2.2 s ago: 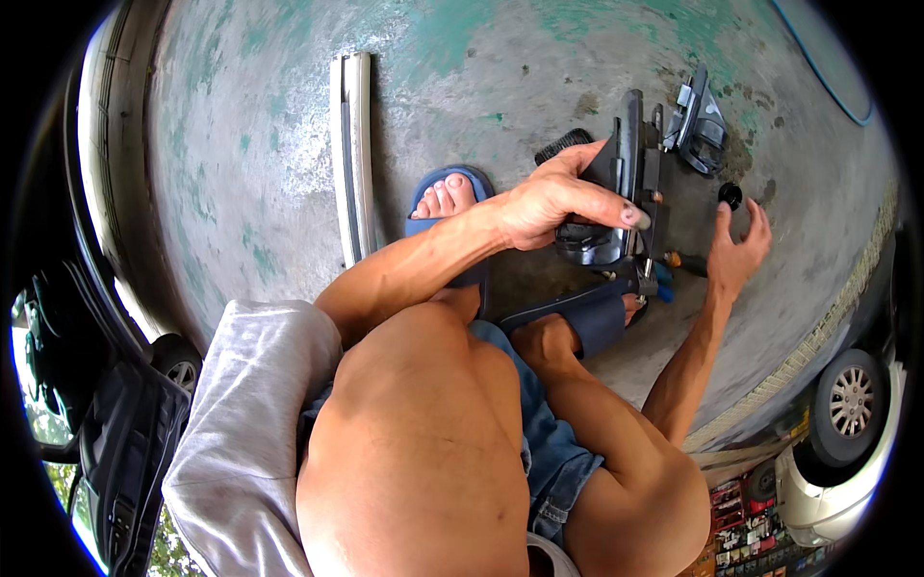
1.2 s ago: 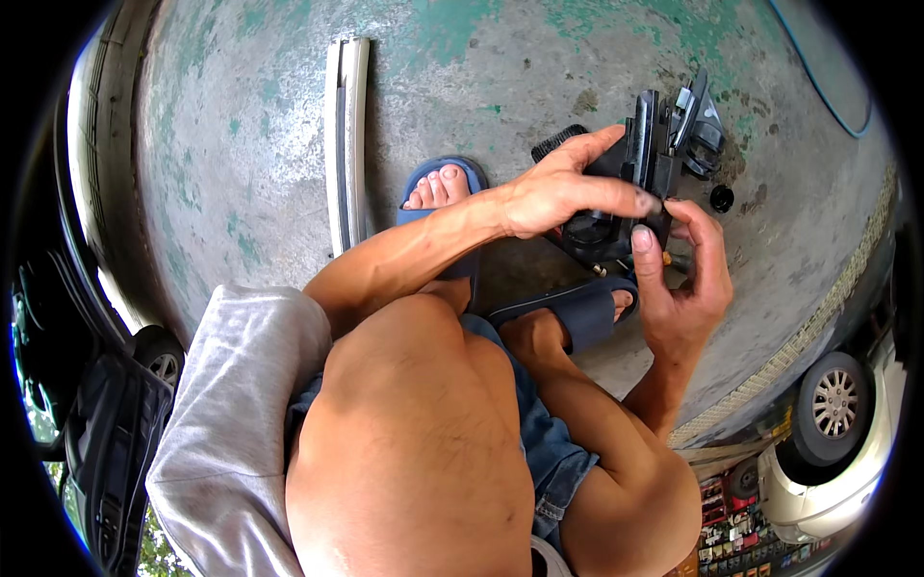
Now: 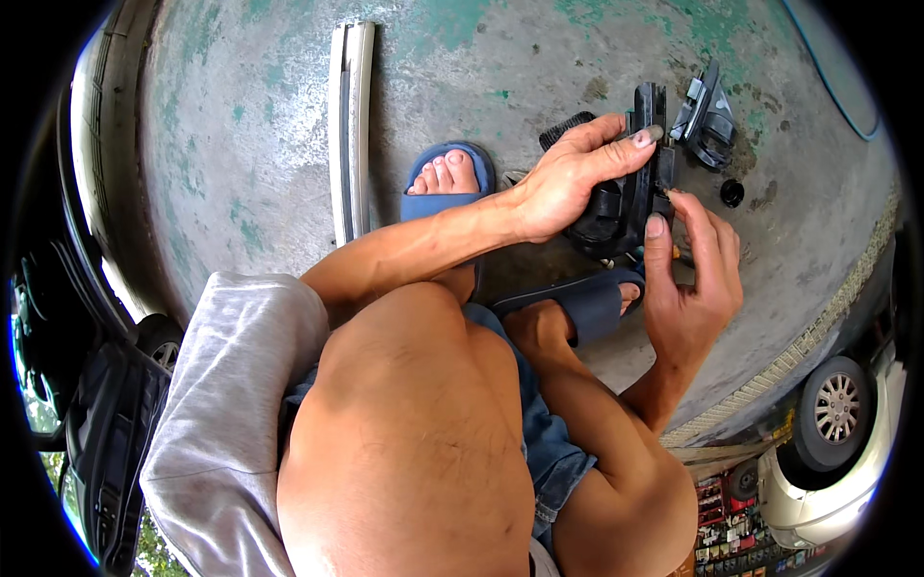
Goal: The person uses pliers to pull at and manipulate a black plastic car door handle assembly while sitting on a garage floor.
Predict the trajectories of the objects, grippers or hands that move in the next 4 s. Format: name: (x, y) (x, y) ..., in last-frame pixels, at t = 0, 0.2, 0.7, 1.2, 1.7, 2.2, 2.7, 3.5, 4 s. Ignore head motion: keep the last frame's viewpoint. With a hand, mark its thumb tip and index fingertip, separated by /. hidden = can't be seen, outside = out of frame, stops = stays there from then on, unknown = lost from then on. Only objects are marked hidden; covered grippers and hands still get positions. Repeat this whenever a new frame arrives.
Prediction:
black plastic handle assembly with metal bolt: (630, 185) (637, 190) (642, 194) (650, 203) (667, 216) (657, 213) (681, 211) (692, 233) (671, 213)
left hand: (648, 138)/(657, 150) (656, 147)/(668, 159) (651, 143)/(666, 173) (649, 130)/(668, 164) (691, 174)/(695, 196) (655, 275)/(683, 189) (651, 263)/(677, 240) (658, 286)/(686, 275) (659, 152)/(691, 208)
right hand: (663, 224)/(683, 198) (669, 228)/(691, 208) (665, 232)/(691, 210) (738, 267)/(709, 195) (772, 314)/(737, 212) (750, 320)/(731, 211) (760, 341)/(737, 219) (743, 359)/(734, 270) (770, 360)/(785, 238)

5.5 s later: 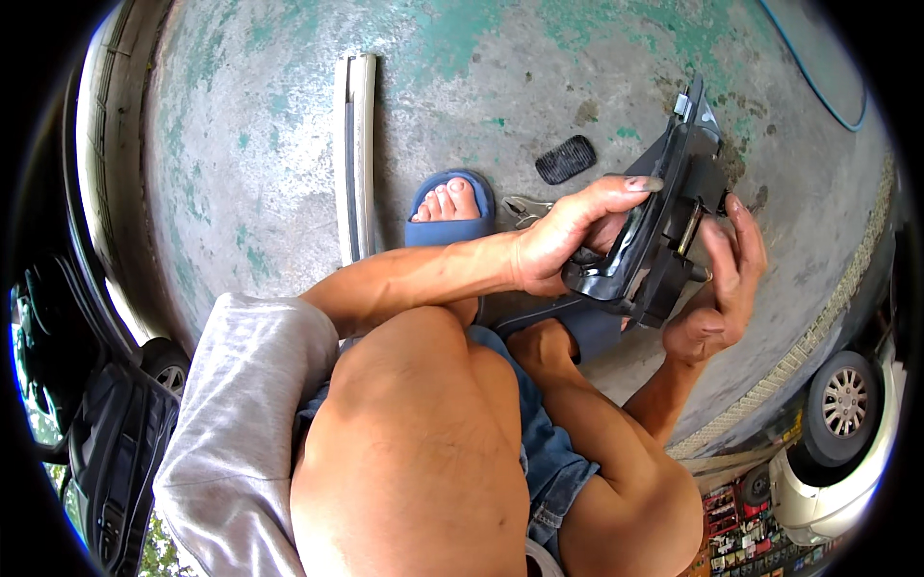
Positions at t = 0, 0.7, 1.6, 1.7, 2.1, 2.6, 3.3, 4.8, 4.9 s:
black plastic handle assembly with metal bolt: (657, 224) (661, 225) (642, 200) (631, 194) (620, 185) (630, 195) (639, 193) (642, 198) (638, 191)
left hand: (637, 178)/(667, 217) (640, 179)/(662, 230) (625, 155)/(636, 178) (614, 157)/(636, 178) (603, 155)/(628, 175) (621, 165)/(640, 193) (624, 160)/(634, 196) (639, 171)/(646, 204) (635, 165)/(644, 199)
right hand: (709, 332)/(709, 216) (721, 330)/(705, 217) (744, 222)/(747, 204) (740, 220)/(752, 210) (711, 222)/(727, 205) (710, 217)/(724, 201) (684, 258)/(716, 199) (663, 298)/(684, 204) (671, 300)/(689, 202)

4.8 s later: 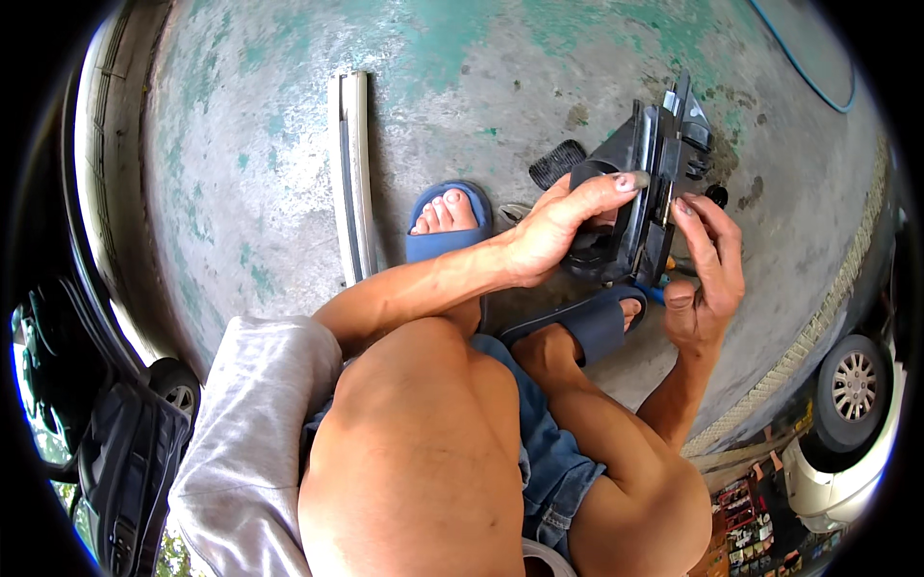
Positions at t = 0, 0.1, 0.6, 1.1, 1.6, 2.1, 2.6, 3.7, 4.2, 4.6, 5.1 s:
black plastic handle assembly with metal bolt: (635, 199) (631, 192) (632, 195) (629, 193) (637, 203) (637, 202) (642, 202) (659, 228) (652, 252) (638, 255) (624, 267)
left hand: (630, 172)/(640, 204) (626, 167)/(638, 199) (628, 164)/(644, 197) (623, 166)/(639, 196) (639, 187)/(643, 213) (632, 179)/(649, 203) (645, 225)/(628, 150) (665, 135)/(675, 126) (650, 169)/(647, 187) (627, 246)/(632, 205) (583, 306)/(588, 250)
right hand: (660, 296)/(678, 202) (668, 298)/(682, 199) (665, 289)/(683, 201) (671, 285)/(679, 198) (692, 296)/(685, 207) (699, 280)/(686, 195) (727, 303)/(690, 215) (654, 293)/(719, 210) (677, 262)/(701, 221) (667, 268)/(680, 229) (637, 293)/(653, 245)

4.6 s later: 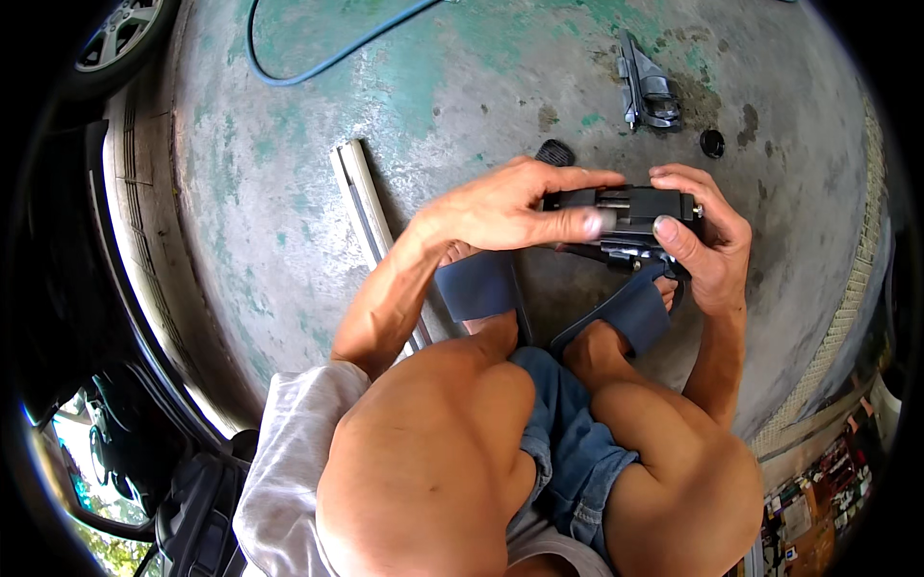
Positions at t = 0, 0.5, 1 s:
black plastic handle assembly with metal bolt: (628, 224) (619, 240) (615, 239)
left hand: (608, 217)/(613, 179) (593, 290)/(590, 237) (591, 290)/(625, 212)
right hand: (657, 226)/(660, 183) (634, 260)/(633, 208) (616, 270)/(604, 216)

